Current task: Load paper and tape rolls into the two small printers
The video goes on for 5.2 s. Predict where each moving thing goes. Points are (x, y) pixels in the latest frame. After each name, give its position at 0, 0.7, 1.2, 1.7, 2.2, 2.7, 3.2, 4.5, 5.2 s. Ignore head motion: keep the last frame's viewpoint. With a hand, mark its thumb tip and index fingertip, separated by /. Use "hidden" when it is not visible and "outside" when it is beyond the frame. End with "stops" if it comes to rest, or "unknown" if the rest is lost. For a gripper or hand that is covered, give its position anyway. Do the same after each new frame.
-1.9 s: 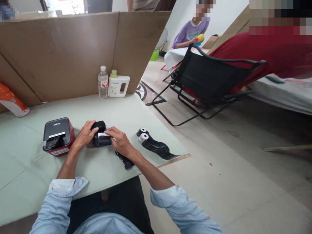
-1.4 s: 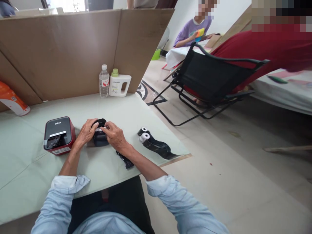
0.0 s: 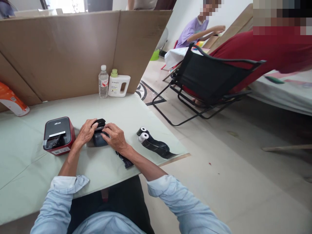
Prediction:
right hand: (103, 133)/(101, 132) (102, 133)/(102, 131) (100, 133)/(102, 134) (93, 138)/(93, 130) (92, 138)/(94, 131) (93, 137)/(94, 131) (97, 133)/(95, 132) (102, 134)/(100, 134) (97, 135)/(98, 131)

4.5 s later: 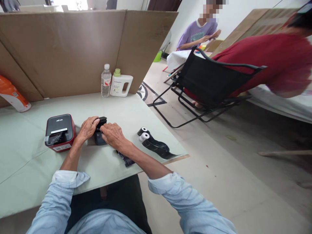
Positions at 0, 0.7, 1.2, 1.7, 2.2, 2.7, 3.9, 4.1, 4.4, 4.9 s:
small dark grey portable printer: (99, 132) (99, 132) (100, 128) (99, 131) (99, 131) (99, 131) (100, 133) (101, 133) (101, 132) (104, 127)
white paper roll with short black printed end: hidden hidden hidden hidden hidden hidden (100, 130) (105, 130) (112, 134) (112, 140)
left hand: (97, 120)/(100, 118) (96, 120)/(100, 118) (97, 120)/(100, 118) (97, 120)/(100, 118) (97, 120)/(100, 118) (97, 120)/(100, 118) (98, 122)/(100, 119) (99, 126)/(101, 121) (100, 127)/(101, 120) (112, 145)/(112, 141)
right hand: (103, 132)/(101, 133) (98, 133)/(99, 129) (93, 135)/(95, 125) (98, 130)/(97, 129) (98, 132)/(98, 131) (97, 132)/(99, 134) (104, 131)/(101, 134) (110, 131)/(108, 132) (115, 131)/(117, 133) (111, 145)/(109, 129)

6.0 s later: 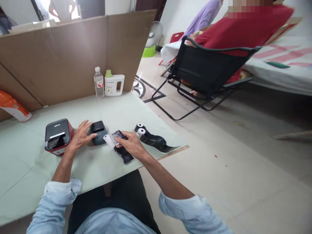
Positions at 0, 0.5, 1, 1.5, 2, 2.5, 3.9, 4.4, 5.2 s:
white paper roll with short black printed end: (110, 140) (109, 139) (107, 145) (100, 131) (101, 133) (100, 131) (97, 134) hidden hidden
left hand: (96, 134)/(94, 124) (96, 131)/(96, 123) (96, 131)/(97, 123) (95, 125)/(96, 120) (95, 124)/(96, 120) (95, 124)/(96, 120) (95, 124)/(96, 120) (95, 124)/(96, 120) (96, 131)/(97, 124)
right hand: (112, 138)/(114, 140) (111, 136)/(114, 139) (111, 140)/(107, 140) (104, 128)/(101, 128) (104, 131)/(101, 129) (107, 131)/(104, 132) (101, 134)/(97, 133) (99, 131)/(99, 134) (101, 138)/(98, 139)

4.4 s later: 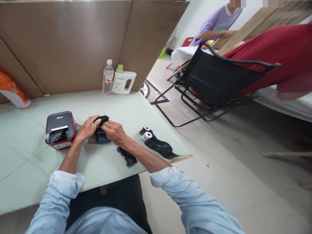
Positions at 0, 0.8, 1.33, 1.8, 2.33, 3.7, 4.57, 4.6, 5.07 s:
small dark grey portable printer: (101, 131) (102, 131) (102, 131) (102, 131) (101, 131) (123, 117) (122, 121) stops
small roll of black tape strip: (128, 157) (128, 157) (128, 157) (128, 157) (128, 157) (128, 157) (132, 149) stops
left hand: (99, 120)/(101, 116) (99, 127)/(102, 120) (99, 129)/(101, 121) (98, 127)/(99, 120) (98, 127)/(98, 119) (122, 117)/(118, 106) (86, 174)/(91, 166) (84, 176)/(88, 168) (60, 183)/(64, 174)
right hand: (102, 128)/(102, 131) (104, 136)/(101, 136) (106, 133)/(103, 129) (106, 133)/(103, 122) (104, 134)/(103, 122) (125, 117)/(126, 109) (131, 149)/(134, 141) (131, 149)/(134, 141) (129, 151)/(132, 141)

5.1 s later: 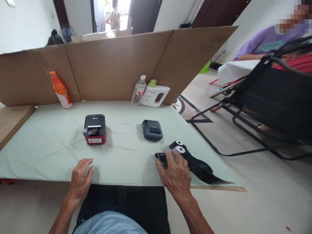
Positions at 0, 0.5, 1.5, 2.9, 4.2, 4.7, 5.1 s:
red and black label printer: (95, 129) (95, 127) (123, 133) (122, 132) (121, 131) (124, 129) (124, 129)
white roll with long black tail: hidden hidden hidden hidden (120, 135) (121, 135) (124, 123)
left hand: (91, 166)/(94, 161) (96, 139)/(90, 131) (113, 143)/(114, 133) (114, 143)/(114, 135) (114, 143)/(114, 136) (116, 139)/(121, 131) (123, 122)/(120, 126)
right hand: (158, 158)/(162, 150) (98, 141)/(102, 125) (130, 143)/(134, 128) (131, 142)/(125, 141) (129, 139)/(124, 139) (132, 138)/(128, 138) (126, 128)/(125, 121)

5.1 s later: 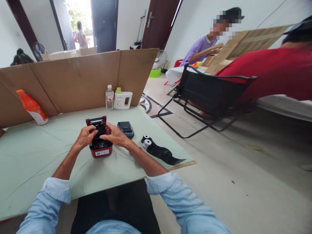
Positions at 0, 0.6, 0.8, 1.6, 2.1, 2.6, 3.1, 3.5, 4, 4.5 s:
white roll with long black tail: (99, 132) (112, 126) (125, 129) (156, 133) (181, 118) (171, 118) (154, 122) (154, 122) (167, 120) (155, 128)
left hand: (98, 131)/(97, 135) (110, 133)/(109, 131) (125, 132)/(121, 133) (164, 126)/(160, 126) (184, 126)/(180, 122) (168, 122)/(171, 120) (151, 126)/(155, 124) (152, 126)/(154, 123) (169, 125)/(167, 119) (154, 130)/(157, 127)
right hand: (102, 136)/(100, 129) (119, 121)/(119, 123) (142, 119)/(141, 121) (151, 139)/(155, 119) (180, 121)/(170, 124) (175, 124)/(169, 125) (171, 131)/(168, 134) (170, 131)/(166, 135) (168, 119)/(166, 123) (160, 132)/(153, 126)

